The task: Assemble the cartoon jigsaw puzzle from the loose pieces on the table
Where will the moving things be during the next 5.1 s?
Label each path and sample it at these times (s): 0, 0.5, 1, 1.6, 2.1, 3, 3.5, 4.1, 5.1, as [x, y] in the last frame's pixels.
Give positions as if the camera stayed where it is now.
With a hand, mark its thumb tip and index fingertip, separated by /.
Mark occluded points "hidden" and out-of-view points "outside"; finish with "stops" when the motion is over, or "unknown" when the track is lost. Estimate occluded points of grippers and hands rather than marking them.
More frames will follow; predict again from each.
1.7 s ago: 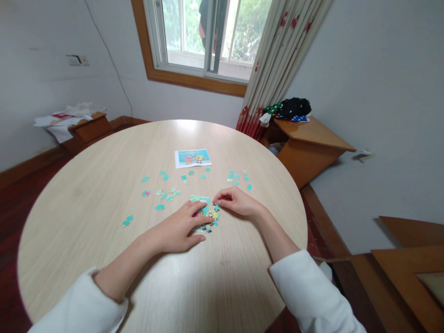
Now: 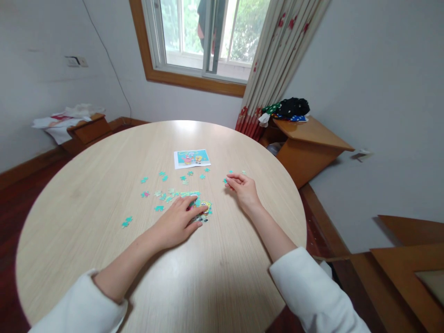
small teal puzzle piece: [225, 181] [246, 173] [216, 192] stops
long teal puzzle piece: [127, 222] [127, 222] [127, 222] [127, 222] [127, 222] [127, 220] [130, 211] stops
left hand: [200, 221]/[207, 209] [175, 188]/[175, 195] [149, 177]/[148, 183] [131, 174]/[132, 179] [134, 181]/[133, 185] [136, 211]/[124, 214] [129, 214]/[125, 216] [132, 212]/[128, 214] [129, 210]/[126, 210]
right hand: [226, 177]/[228, 176] [247, 168]/[250, 169] [218, 190]/[216, 190] stops

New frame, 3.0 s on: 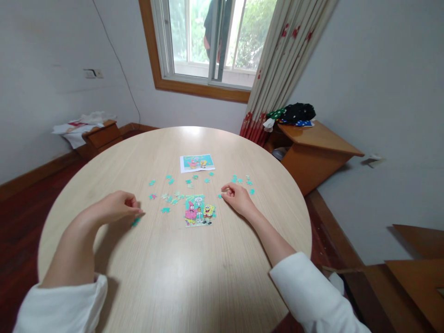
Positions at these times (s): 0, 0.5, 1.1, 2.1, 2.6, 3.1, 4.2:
long teal puzzle piece: [136, 220] [139, 212] [141, 212] [140, 209] [146, 207] [154, 204] [161, 190]

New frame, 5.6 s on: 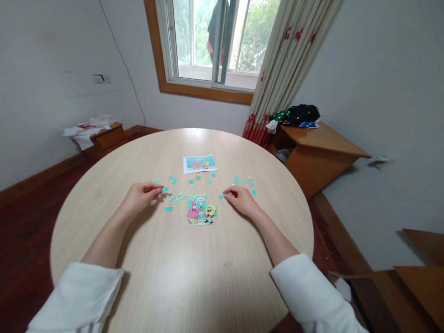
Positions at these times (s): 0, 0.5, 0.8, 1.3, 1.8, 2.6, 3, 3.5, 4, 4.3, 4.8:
long teal puzzle piece: [164, 190] [165, 190] [165, 191] [165, 191] [165, 191] [169, 195] [172, 201] [177, 210] [180, 216] [183, 219] [185, 217]
left hand: [165, 190]/[164, 189] [165, 191]/[164, 190] [163, 192]/[165, 190] [165, 191]/[165, 191] [164, 192]/[165, 192] [172, 196]/[173, 194] [177, 201]/[173, 200] [180, 209]/[179, 210] [182, 212]/[181, 215] [187, 215]/[187, 218] [188, 213]/[189, 216]

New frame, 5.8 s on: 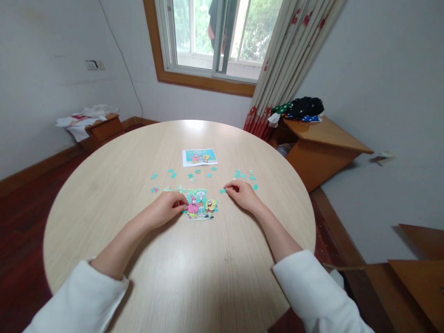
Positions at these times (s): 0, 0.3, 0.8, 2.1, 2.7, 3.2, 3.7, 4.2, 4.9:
left hand: [187, 206]/[189, 209] [187, 206]/[188, 210] [186, 207]/[187, 210] [182, 205]/[183, 209] [184, 206]/[185, 210] [185, 204]/[188, 209] [180, 208]/[189, 214] [163, 187]/[169, 188] [157, 190]/[155, 191]

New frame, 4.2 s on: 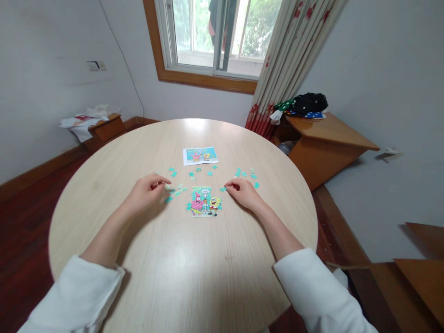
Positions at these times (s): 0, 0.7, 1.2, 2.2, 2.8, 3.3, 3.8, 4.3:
pink and teal puzzle piece: [156, 188] [156, 189] [161, 184] [189, 198] [190, 199] [191, 201] [192, 201] hidden
left hand: [163, 185]/[170, 187] [158, 189]/[156, 190] [164, 185]/[161, 186] [190, 197]/[189, 200] [191, 198]/[190, 201] [189, 200]/[189, 204] [189, 201]/[191, 204] [203, 206]/[205, 192]

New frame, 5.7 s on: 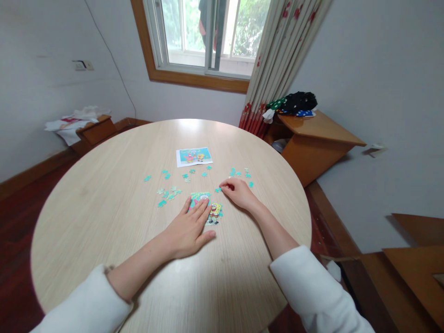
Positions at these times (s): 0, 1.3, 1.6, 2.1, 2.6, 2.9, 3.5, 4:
left hand: [216, 233]/[215, 209] [155, 189]/[160, 190] [159, 190]/[165, 190] [155, 190]/[162, 189] [154, 190]/[159, 189] [153, 189]/[157, 189] [152, 188]/[154, 192] [152, 188]/[153, 192]

